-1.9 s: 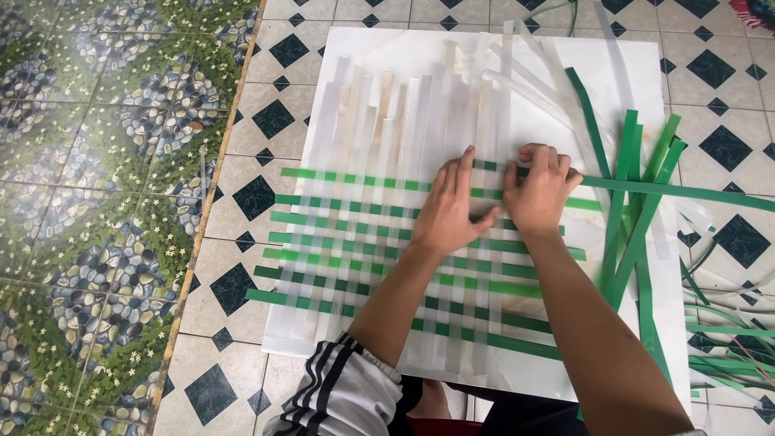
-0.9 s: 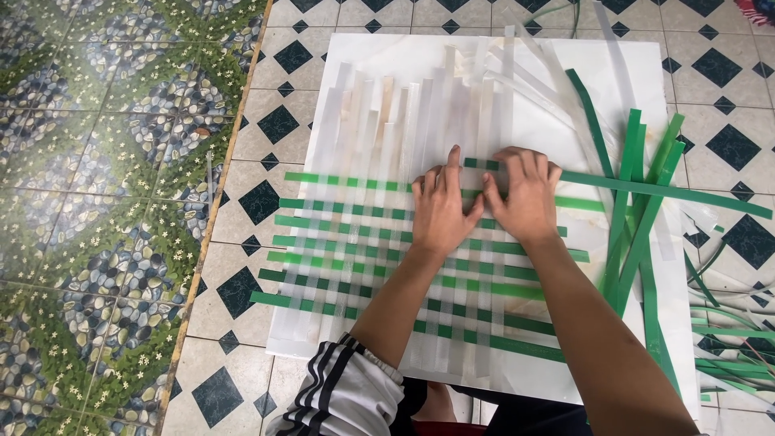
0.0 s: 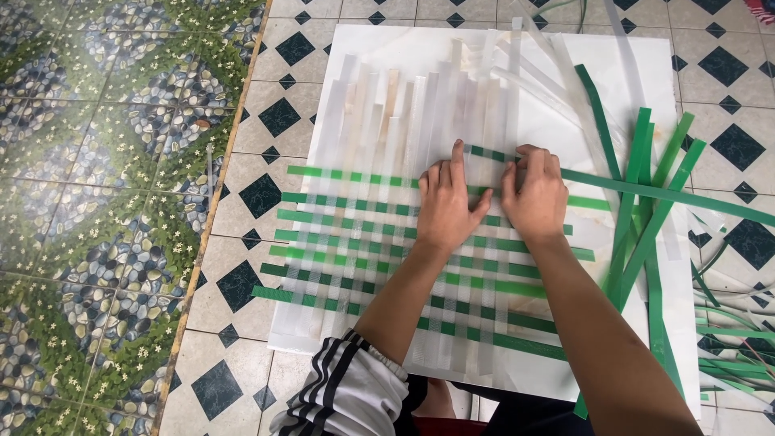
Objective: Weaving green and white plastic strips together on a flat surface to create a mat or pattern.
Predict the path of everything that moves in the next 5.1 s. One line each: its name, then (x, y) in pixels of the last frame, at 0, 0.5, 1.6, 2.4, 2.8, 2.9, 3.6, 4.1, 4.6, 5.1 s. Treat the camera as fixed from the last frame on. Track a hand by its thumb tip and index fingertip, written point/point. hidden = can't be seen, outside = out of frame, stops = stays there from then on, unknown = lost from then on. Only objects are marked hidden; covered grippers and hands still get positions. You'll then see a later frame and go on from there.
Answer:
long dark green plastic strip: (624, 187) (629, 188) (614, 174) (617, 171) stops
long translucent white plastic strip: (447, 143) (447, 143) (447, 143) (447, 143) (447, 143) (447, 143) (447, 143) (484, 163) (460, 173) (453, 176)
left hand: (489, 194)/(459, 143) (489, 194)/(456, 143) (489, 193)/(453, 142) (453, 187)/(421, 137) (457, 182)/(426, 126) (453, 179)/(426, 120) (443, 142)/(422, 125) (443, 125)/(434, 130) (444, 149)/(431, 127) (442, 155)/(439, 141)

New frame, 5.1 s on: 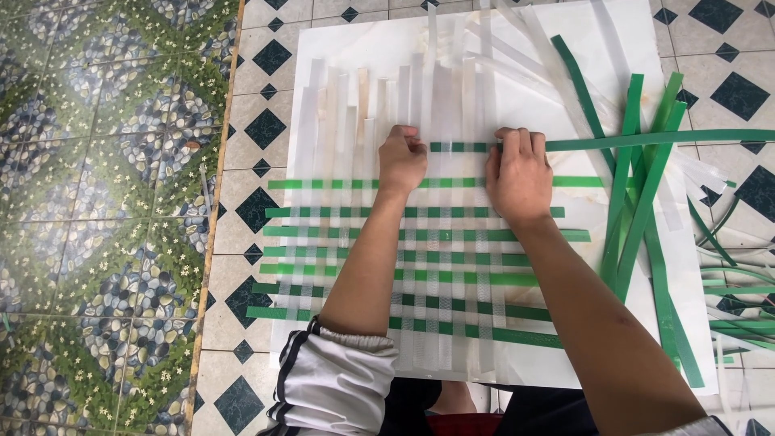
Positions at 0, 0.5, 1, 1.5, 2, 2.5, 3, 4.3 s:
long dark green plastic strip: (602, 143) (594, 144) (577, 146) (581, 145) (579, 147) (571, 146) (559, 143) (559, 146)
left hand: (420, 149)/(416, 135) (416, 149)/(421, 138) (396, 157)/(400, 131) (388, 148)/(386, 133) (396, 132)/(394, 138) (386, 137)/(401, 139) (383, 142)/(387, 133) (387, 164)/(374, 122)

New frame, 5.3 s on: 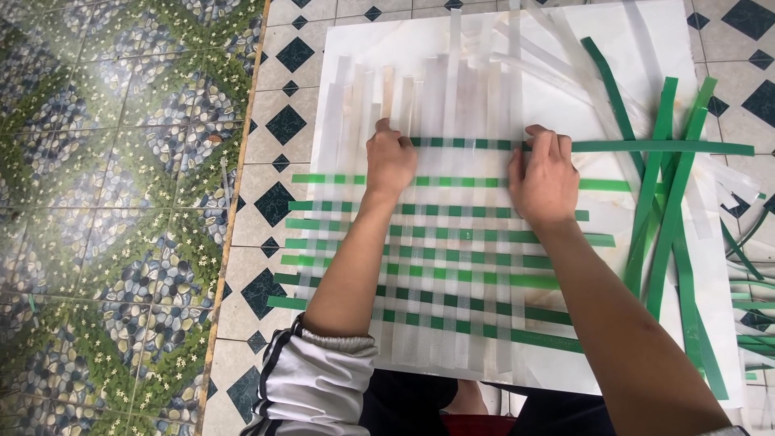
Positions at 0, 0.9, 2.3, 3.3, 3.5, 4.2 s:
long dark green plastic strip: (579, 147) (579, 147) (574, 147) (571, 146) (571, 146) (562, 143)
left hand: (401, 142)/(388, 124) (397, 145)/(402, 140) (401, 146)/(402, 139) (389, 138)/(399, 142) (385, 138)/(394, 138) (375, 143)/(373, 124)

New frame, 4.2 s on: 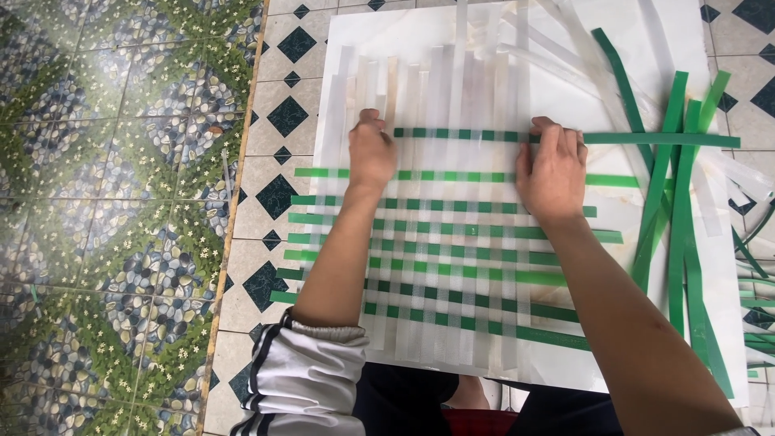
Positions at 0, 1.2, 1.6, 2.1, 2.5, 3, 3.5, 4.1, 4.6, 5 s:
long dark green plastic strip: (569, 138) (565, 136) (571, 139) (558, 134) (551, 135) (551, 133) (547, 135) (554, 140) stops
tan-stained translucent plastic strip: (391, 94) (392, 97) (386, 160) (386, 160) (386, 158) (386, 165) stops
left hand: (378, 136)/(376, 117) (386, 135)/(379, 123) (378, 139)/(377, 124) (371, 142)/(384, 130) (371, 142)/(384, 128) (351, 140)/(359, 118) (374, 151)/(366, 125) (377, 150)/(373, 125) (383, 150)/(380, 131) (382, 149)/(379, 124)

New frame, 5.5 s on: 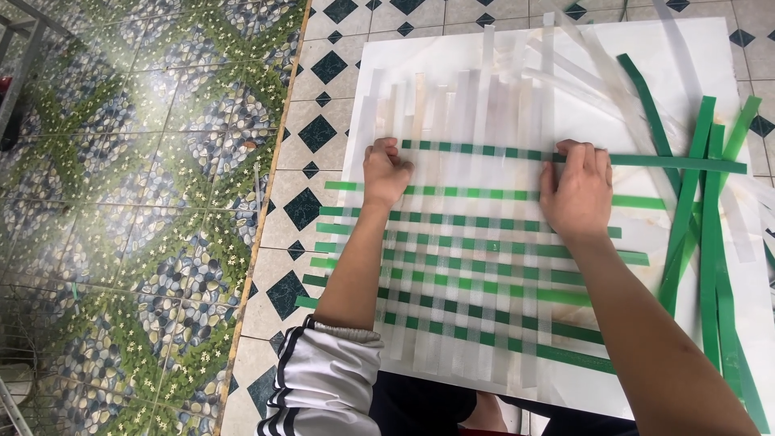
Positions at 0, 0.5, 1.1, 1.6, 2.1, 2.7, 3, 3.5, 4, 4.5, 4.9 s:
long dark green plastic strip: (569, 157) (570, 157) (565, 155) (558, 153) (544, 155) (545, 157) (545, 160) (542, 160) stops
left hand: (403, 167)/(394, 144) (404, 167)/(389, 143) (405, 168)/(394, 143) (406, 169)/(389, 140) (406, 170)/(381, 124) (413, 169)/(394, 126) (417, 176)/(396, 140) (392, 169)/(357, 137) (387, 169)/(359, 145) (382, 165)/(371, 152) (379, 166)/(372, 150)

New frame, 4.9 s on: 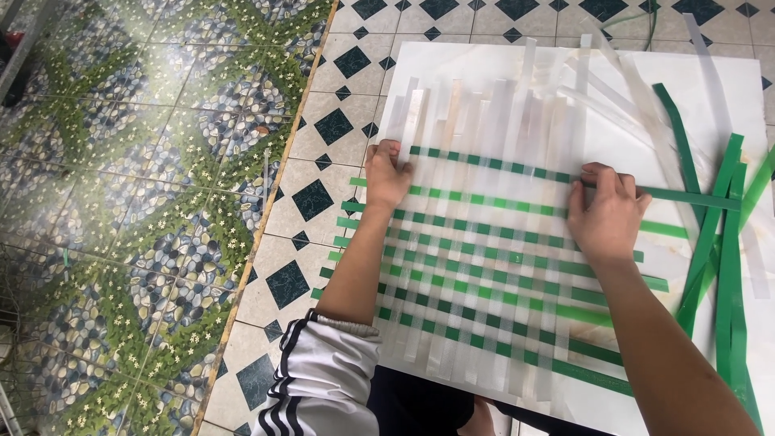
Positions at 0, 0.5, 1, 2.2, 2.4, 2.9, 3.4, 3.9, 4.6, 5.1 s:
long dark green plastic strip: (569, 179) (561, 173) (557, 174) (558, 173) (555, 173) (552, 173) (551, 172) (552, 171) (549, 171) (542, 170)
left hand: (406, 165)/(401, 148) (406, 167)/(399, 151) (406, 167)/(399, 149) (407, 166)/(401, 147) (407, 165)/(404, 146) (408, 162)/(401, 147) (411, 163)/(379, 142) (414, 165)/(376, 149) stops

